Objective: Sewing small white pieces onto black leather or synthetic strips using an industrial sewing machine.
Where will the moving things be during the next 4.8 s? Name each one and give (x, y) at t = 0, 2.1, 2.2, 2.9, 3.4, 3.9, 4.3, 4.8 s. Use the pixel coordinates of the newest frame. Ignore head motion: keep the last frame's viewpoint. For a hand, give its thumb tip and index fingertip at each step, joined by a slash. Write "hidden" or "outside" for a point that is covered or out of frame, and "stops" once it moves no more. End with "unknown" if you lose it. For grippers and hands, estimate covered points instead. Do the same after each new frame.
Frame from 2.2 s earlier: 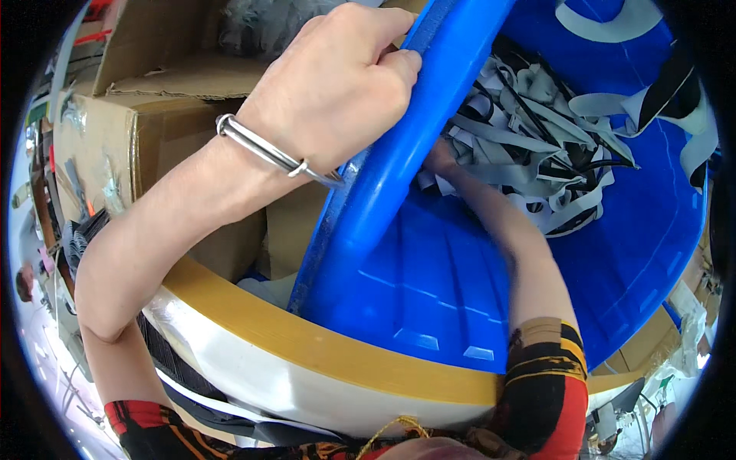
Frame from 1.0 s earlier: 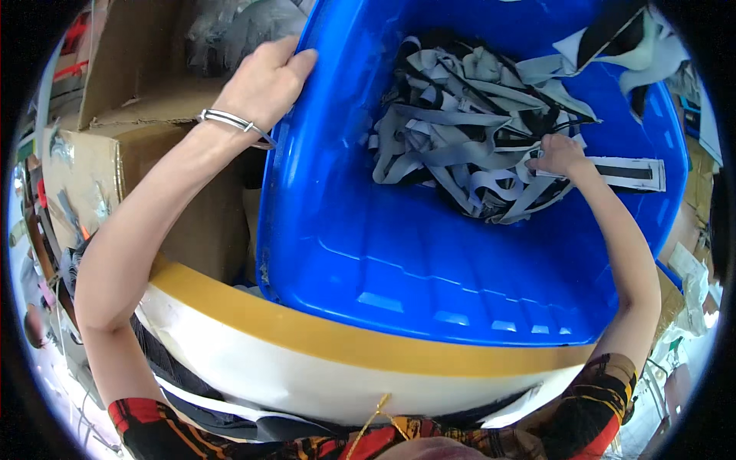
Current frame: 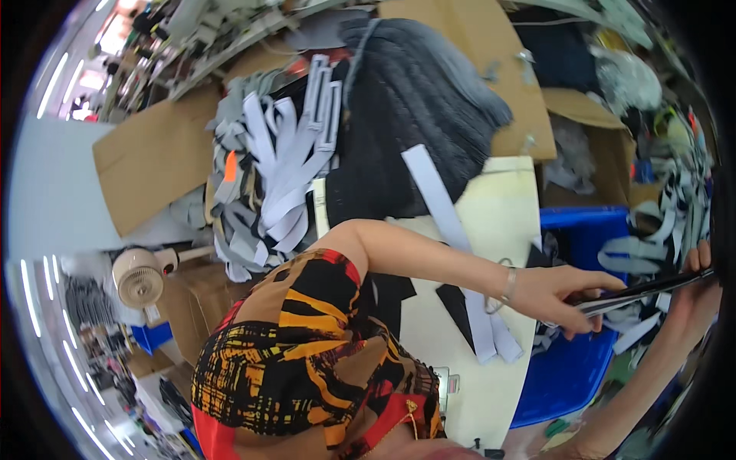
black handle strip with white backing: (644, 292) hidden hidden (309, 154) (283, 153) stops
bunch of sewn black-and-white straps: (462, 270) hidden hidden (295, 186) (268, 190) stops
black handle strip with white backing: hidden (362, 434) (362, 434) (362, 434) (362, 434) (367, 432) (367, 435) (358, 380)

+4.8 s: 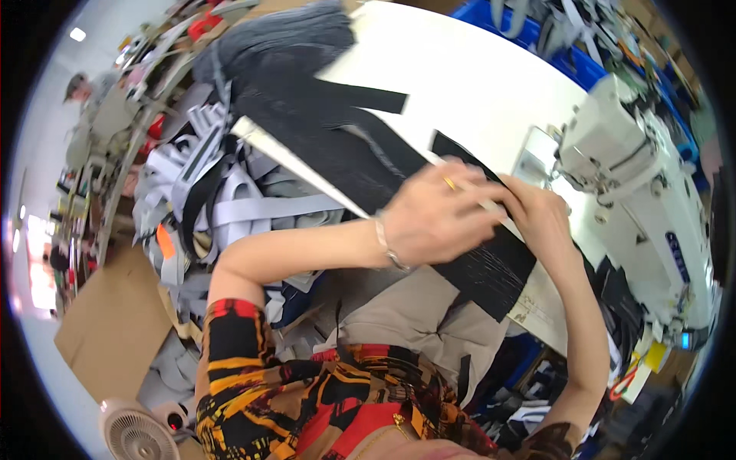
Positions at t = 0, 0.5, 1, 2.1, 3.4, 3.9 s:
black handle strip with white backing: (471, 163) (505, 165) (509, 174) (500, 139) (457, 115) (453, 112)
long white-and-black fabric strip: hidden hidden hidden (482, 130) (460, 124) (457, 123)
left hand: (481, 229)/(506, 206) (468, 159)/(489, 146) (475, 264)/(499, 247) (507, 195)/(529, 190) (509, 201)/(530, 189) (511, 193)/(528, 184)
right hand: (499, 194)/(498, 179) (538, 238)/(540, 219) (536, 238)/(537, 213) (530, 252)/(533, 226) (532, 239)/(540, 215) (532, 237)/(538, 213)

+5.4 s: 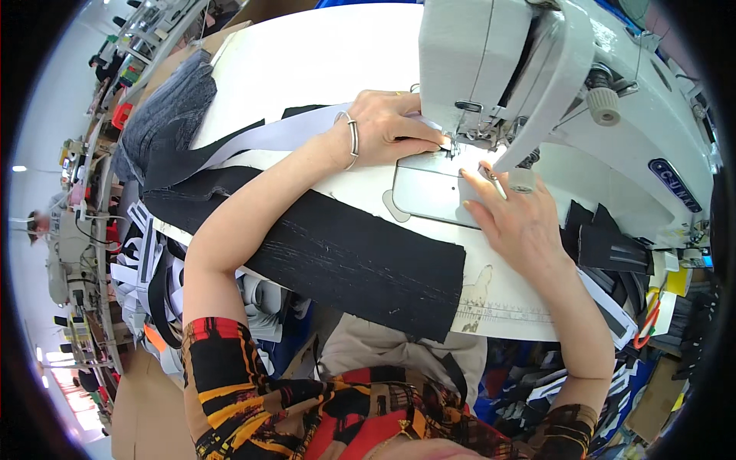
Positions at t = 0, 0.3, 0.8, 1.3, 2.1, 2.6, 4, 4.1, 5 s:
black handle strip with white backing: (305, 112) (300, 120) (312, 116) (365, 88) stops
long white-and-black fabric strip: (287, 132) (287, 139) (293, 137) (319, 115) stops
black handle strip with white backing: hidden hidden hidden (596, 244) (397, 191) (320, 151) (356, 166) (354, 160) hidden
long white-and-black fabric strip: hidden hidden hidden hidden (307, 219) (311, 167) (305, 158) (304, 154) (295, 140)
left hand: (429, 149)/(437, 143) (424, 163)/(429, 154) (424, 161)/(433, 154) (408, 196)/(424, 172) (387, 262)/(396, 252) (414, 173)/(423, 162) (408, 210)/(436, 194) (412, 197)/(434, 182) (419, 180)/(435, 166)
right hand: (472, 203)/(465, 171) (467, 207)/(467, 178) (506, 233)/(502, 202) (617, 275)/(621, 239) (425, 218)/(424, 195) (454, 226)/(459, 216) (460, 230)/(455, 202) (461, 225)/(458, 194) (469, 215)/(461, 180)

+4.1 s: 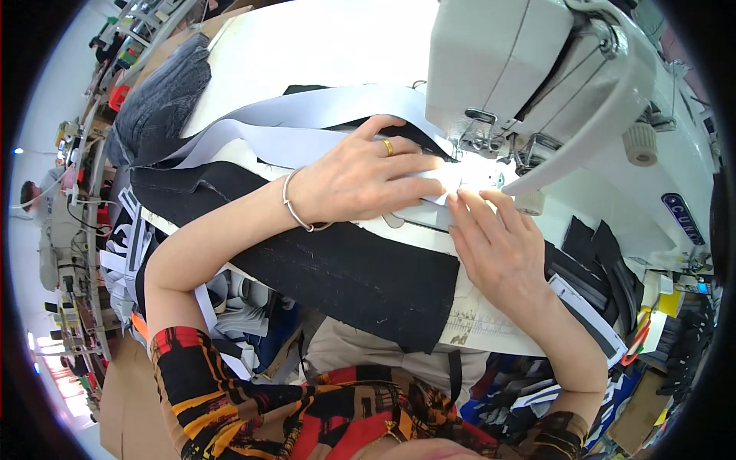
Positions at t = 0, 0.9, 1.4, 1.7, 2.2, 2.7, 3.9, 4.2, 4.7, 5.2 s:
black handle strip with white backing: (351, 155) hidden hidden hidden hidden hidden (309, 97) stops
long white-and-black fabric strip: (299, 146) (290, 130) (290, 121) (291, 115) (288, 106) (291, 125) (296, 117) stops
black handle strip with white backing: hidden hidden hidden hidden (582, 274) (582, 274) (563, 269) (557, 270) (440, 252) (404, 199)
long white-and-black fabric strip: hidden hidden hidden hidden hidden hidden (334, 227) (304, 228) (280, 213) (285, 222)
left hand: (410, 199)/(434, 186) (418, 182)/(436, 169) (426, 172)/(440, 162) (425, 165)/(436, 156) (428, 150)/(438, 143) (424, 177)/(429, 168) (365, 253)/(379, 245) (368, 259)/(368, 251) (354, 281)/(365, 278) (346, 263)/(359, 259)
right hand: (458, 232)/(458, 200) (468, 221)/(462, 185) (467, 217)/(467, 180) (462, 210)/(466, 173) (457, 207)/(467, 174) (463, 208)/(472, 187) (582, 312)/(592, 292) (573, 319)/(591, 298) (480, 268)/(475, 247) (500, 229)/(500, 204)

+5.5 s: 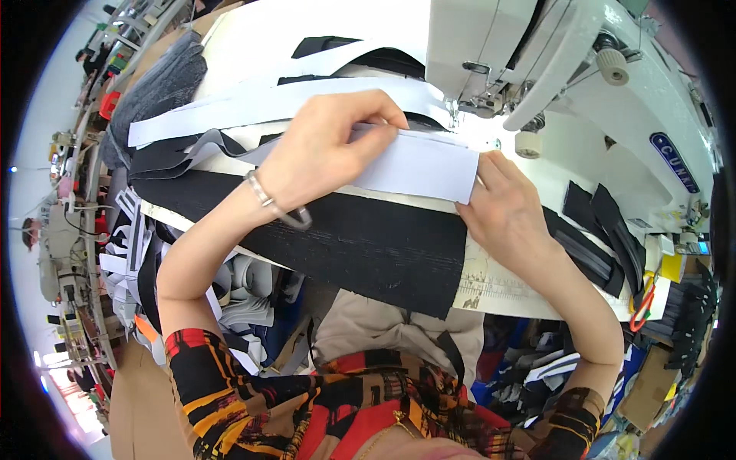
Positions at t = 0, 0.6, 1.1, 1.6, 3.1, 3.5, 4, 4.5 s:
black handle strip with white backing: (391, 164) (361, 153) (427, 195) (354, 170) (354, 137) (428, 145) (432, 137) hidden
long white-and-black fabric strip: (357, 161) (329, 198) (300, 148) (298, 139) (291, 105) (293, 97) stops
left hand: (383, 135)/(385, 134) (387, 231)/(400, 223) (407, 185)/(438, 172) (410, 194)/(440, 173) (419, 154)/(430, 137) (417, 146)/(430, 130) (421, 134)/(433, 127) (422, 139)/(434, 131)
right hand: (468, 203)/(462, 179) (466, 196)/(461, 167) (468, 208)/(467, 191) (466, 206)/(464, 184) (468, 178)/(468, 159) (472, 175)/(471, 160) (470, 179)/(471, 159) (473, 179)/(469, 154)

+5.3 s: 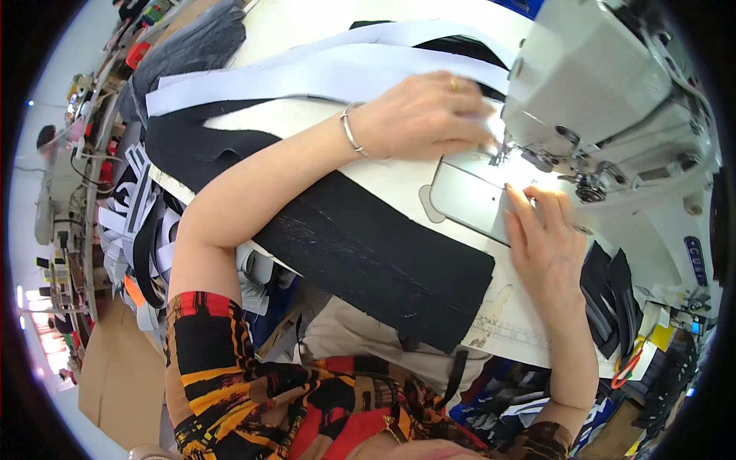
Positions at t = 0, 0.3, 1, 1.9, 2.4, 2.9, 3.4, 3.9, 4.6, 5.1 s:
long white-and-black fabric strip: (362, 36) (278, 37) (317, 2) stops
long white-and-black fabric strip: (351, 58) (254, 61) (271, 40) stops
black handle strip with white backing: hidden (323, 44) (367, 39) stops
long white-and-black fabric strip: (322, 82) (263, 62) (308, 30) stops
black handle strip with white backing: (600, 316) (588, 314) (558, 308) (475, 192) (417, 148) (378, 111) (394, 116) (328, 117) (329, 114) (321, 122)
long white-and-black fabric strip: hidden hidden (320, 183) (335, 198) (342, 143) (348, 133) (349, 130) (353, 114) (350, 102) (340, 105)
left hand: (471, 138)/(487, 133) (431, 60)/(448, 20) (398, 276)/(424, 261) (392, 289)/(407, 284) (422, 215)/(443, 215) (441, 193)/(477, 183) (445, 188)/(481, 188) (431, 198)/(475, 193) (456, 186)/(482, 174) (458, 180)/(483, 168)
right hand: (510, 216)/(509, 189) (552, 232)/(560, 212) (582, 302)/(588, 296) (487, 209)/(496, 188) (453, 188)/(456, 154) (486, 232)/(497, 206) (483, 243)/(495, 214) (480, 243)/(490, 221) (495, 224)/(502, 203) (498, 218)/(504, 202)

